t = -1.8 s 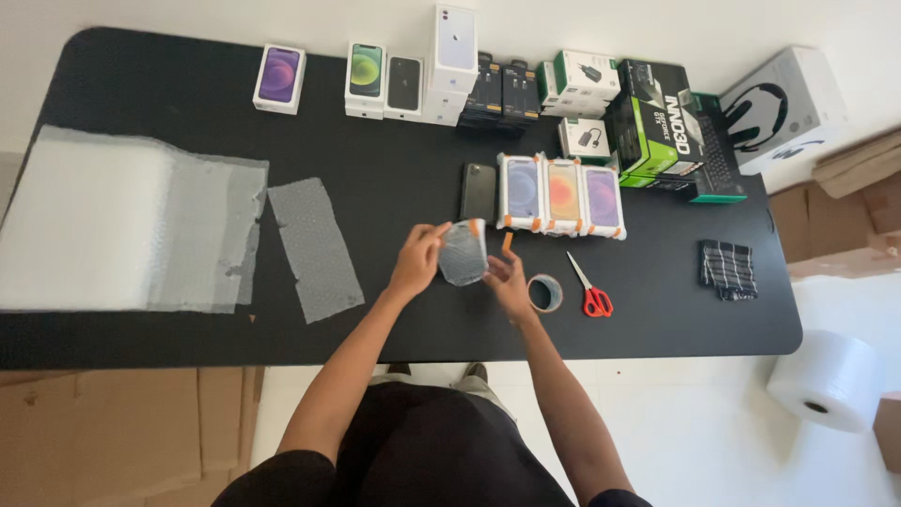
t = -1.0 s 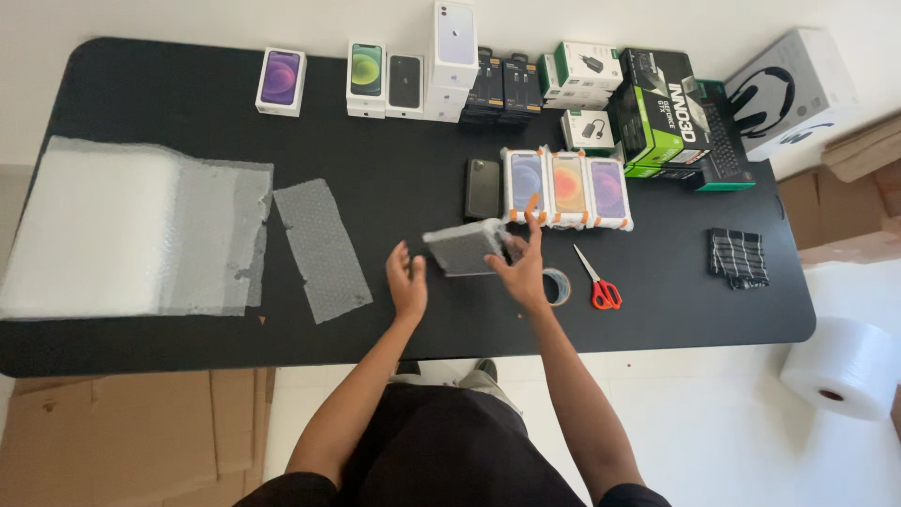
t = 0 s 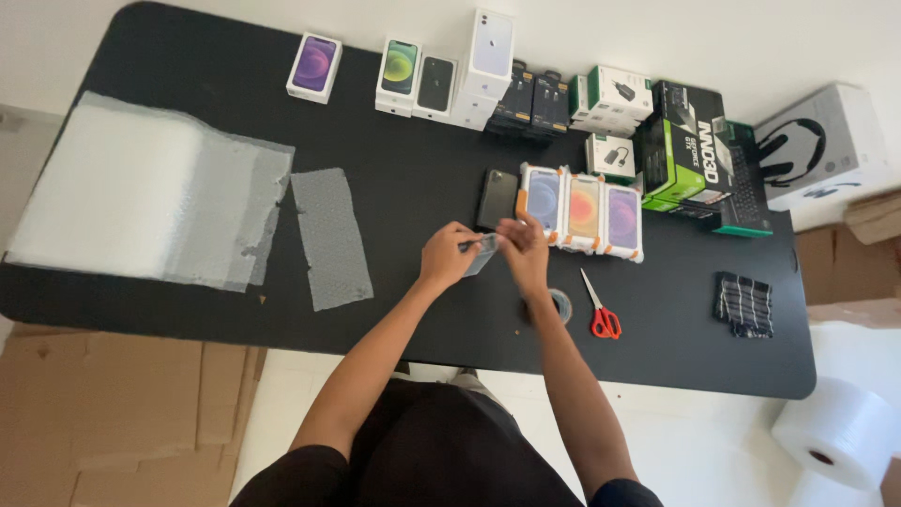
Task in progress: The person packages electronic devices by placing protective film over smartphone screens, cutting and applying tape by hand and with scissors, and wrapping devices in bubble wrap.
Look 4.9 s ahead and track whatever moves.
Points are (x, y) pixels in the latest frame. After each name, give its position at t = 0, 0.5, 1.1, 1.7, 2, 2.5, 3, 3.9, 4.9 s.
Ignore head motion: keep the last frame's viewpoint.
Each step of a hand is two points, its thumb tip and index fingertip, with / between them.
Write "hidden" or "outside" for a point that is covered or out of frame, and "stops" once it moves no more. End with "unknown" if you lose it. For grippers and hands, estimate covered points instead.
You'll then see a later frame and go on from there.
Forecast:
bubble-wrapped phone: (480, 252) (482, 247) (489, 251) (496, 252) (492, 250) (491, 251) (485, 256) (477, 290) (479, 284)
orange tape roll: (556, 306) (556, 306) (556, 306) (556, 306) (556, 306) (556, 306) (556, 306) (541, 309) (551, 263)
orange tape strip: (525, 218) (495, 227) (491, 234) (492, 239) (492, 241) (492, 245) hidden hidden hidden
left hand: (481, 247)/(484, 242) (478, 235)/(483, 232) (489, 246)/(490, 243) (493, 255)/(493, 238) (488, 251)/(490, 238) (485, 242)/(492, 239) (479, 246)/(484, 238) (472, 283)/(458, 265) (516, 252)/(522, 250)
right hand: (488, 243)/(514, 208) (497, 241)/(495, 244) (493, 244)/(491, 250) (497, 247)/(495, 254) (494, 246)/(494, 254) (496, 254)/(490, 257) (493, 253)/(492, 232) (552, 316)/(564, 296) (573, 291)/(584, 265)

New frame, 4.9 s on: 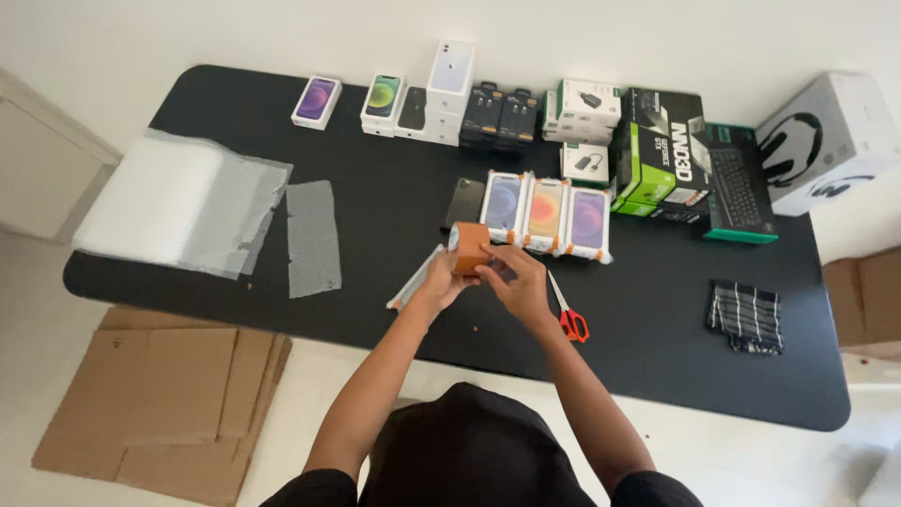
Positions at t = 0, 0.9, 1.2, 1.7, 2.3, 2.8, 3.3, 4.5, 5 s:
orange tape roll: (469, 248) (431, 274) (432, 290) (433, 303) (488, 285) (494, 287) (486, 298) (479, 316) (482, 315)
red-handled scissors: (567, 313) (567, 313) (567, 313) (567, 313) (562, 303) (554, 299) (546, 299) (557, 300) (544, 312)
left hand: (463, 248)/(471, 247) (444, 274)/(453, 278) (438, 292)/(454, 298) (452, 287)/(450, 285) (490, 285)/(485, 266) (504, 289)/(492, 261) (497, 296)/(494, 269) (498, 322)/(501, 276) (511, 332)/(518, 301)
right hand: (473, 268)/(481, 242) (432, 266)/(439, 270) (437, 269)/(448, 275) (447, 283)/(450, 281) (564, 311)/(576, 309) (562, 317)/(573, 313) (553, 316)/(549, 301) (566, 315)/(568, 306) (548, 330)/(556, 320)

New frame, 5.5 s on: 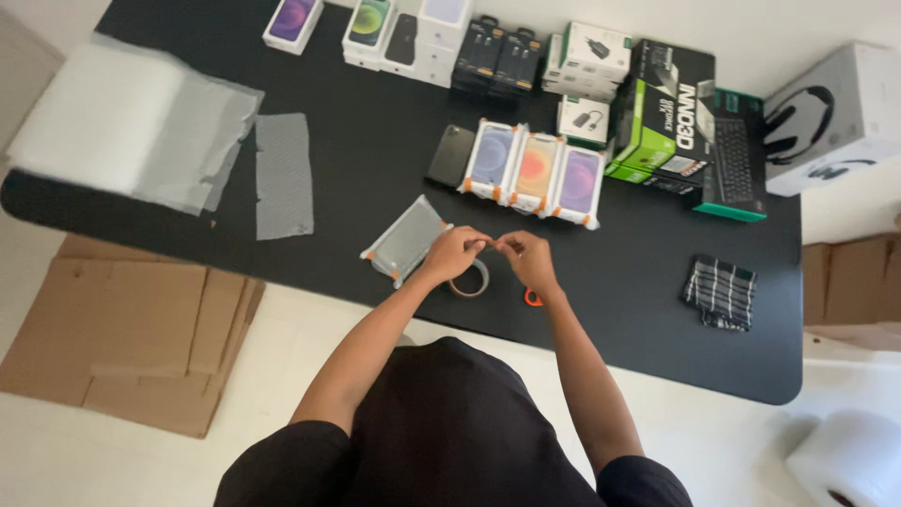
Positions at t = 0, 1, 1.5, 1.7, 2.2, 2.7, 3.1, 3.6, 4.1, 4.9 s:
bubble-wrapped phone: (407, 239) (398, 224) (390, 211) (390, 207) (384, 206) (379, 203) (380, 200) (386, 200) (388, 198) (401, 218)
orange tape strip: (491, 242) (465, 199) (460, 186) (448, 189) (420, 191) (399, 196) (401, 196) (396, 205) hidden hidden
left hand: (486, 239)/(489, 239) (392, 233)/(386, 232) (391, 201)/(394, 188) (398, 209)/(397, 202) (393, 206)/(395, 201) (390, 206)/(391, 199) (390, 205)/(388, 181) (396, 205)/(403, 192) (395, 196)/(400, 185) (376, 231)/(370, 239)
right hand: (497, 246)/(497, 241) (429, 222)/(464, 213) (424, 230)/(456, 191) (434, 206)/(449, 198) (419, 198)/(418, 200) (409, 208)/(421, 198) (411, 210)/(423, 199) (406, 210)/(421, 207) (404, 207)/(421, 212) (487, 284)/(497, 277)

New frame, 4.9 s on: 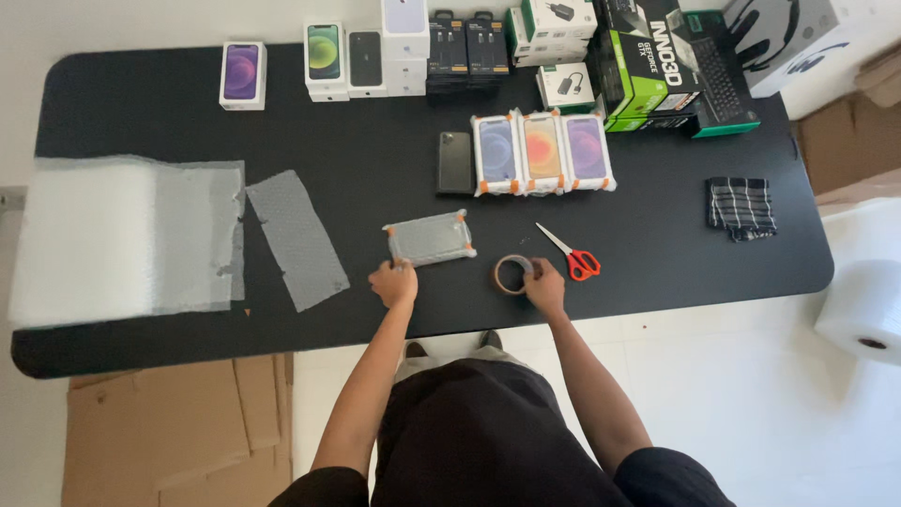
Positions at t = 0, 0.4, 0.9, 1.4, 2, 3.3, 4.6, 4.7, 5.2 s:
bubble-wrapped phone: (429, 239) (427, 236) (457, 250) (475, 209) (472, 196) (415, 169) (446, 158) stops
orange tape roll: (512, 275) (504, 262) (514, 259) stops
dark gray smartphone: (455, 162) (455, 162) (455, 162) (455, 162) (455, 162) (442, 236) (452, 245) (449, 243) (435, 256)
left hand: (404, 258)/(398, 267) (431, 273)/(421, 247) (470, 276)/(431, 241) (481, 219)/(449, 203) (462, 210)/(449, 203) (402, 173)/(397, 177) (445, 221)/(423, 208) (452, 242)/(420, 225) (465, 278)/(416, 254)
right hand: (526, 271)/(531, 261) (519, 265)/(521, 250) (514, 257)/(514, 248) (479, 253)/(480, 228) (482, 228)/(480, 199) (449, 290)/(447, 257) (469, 307)/(456, 271) (472, 307)/(455, 269) (512, 281)/(508, 259)

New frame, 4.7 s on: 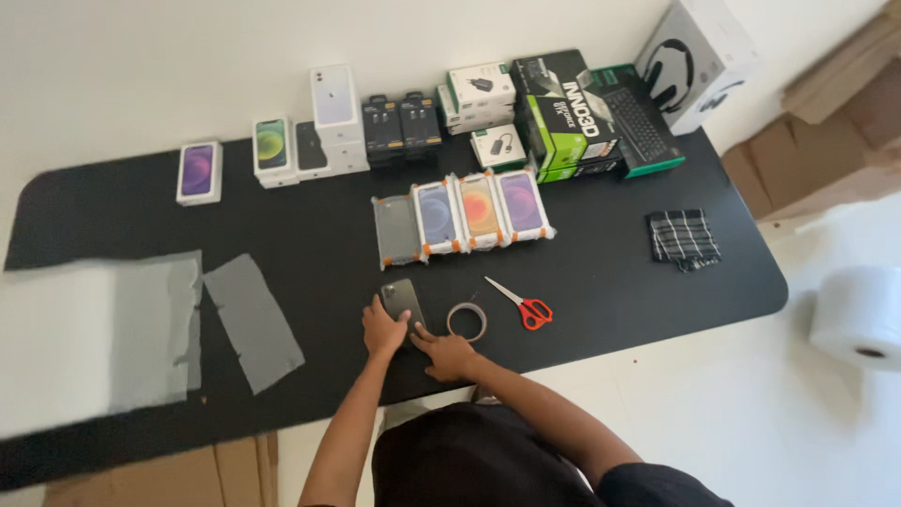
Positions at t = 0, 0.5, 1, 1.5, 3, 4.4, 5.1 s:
orange tape roll: (466, 321) (468, 315) (466, 320) (466, 320) (391, 317) (382, 300) (379, 309)
dark gray smartphone: (403, 308) (393, 328) (398, 336) (383, 343) (340, 384) stops
left hand: (406, 307)/(376, 294) (421, 342)/(370, 324) (423, 360)/(377, 333) (412, 362)/(371, 331) (370, 302)/(376, 289) (353, 289)/(365, 274) (350, 297)/(364, 284)
right hand: (428, 372)/(410, 334) (469, 339)/(462, 317) (411, 333)/(426, 323) (415, 329)/(421, 324) (389, 347)/(389, 305) (406, 307)/(406, 301) (402, 322)/(400, 306)

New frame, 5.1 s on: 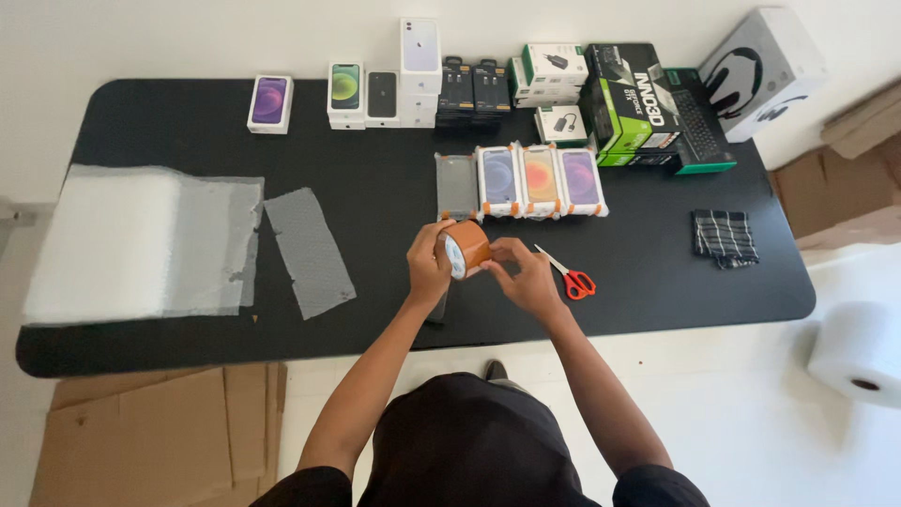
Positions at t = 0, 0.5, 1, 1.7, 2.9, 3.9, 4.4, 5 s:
orange tape roll: (463, 249) (461, 247) (466, 245) (490, 246) (498, 248) (511, 266) (534, 261) (541, 260)
left hand: (440, 232)/(453, 223) (437, 229)/(450, 220) (442, 228)/(454, 217) (467, 229)/(479, 219) (474, 233)/(481, 226) (507, 241)/(504, 245) (540, 259)/(531, 240) (550, 269)/(530, 237)
right hand: (487, 262)/(489, 246) (483, 259)/(485, 255) (496, 250)/(492, 242) (516, 240)/(513, 236) (523, 237)/(521, 234) (498, 277)/(511, 227) (561, 257)/(559, 235) (571, 289)/(579, 283)

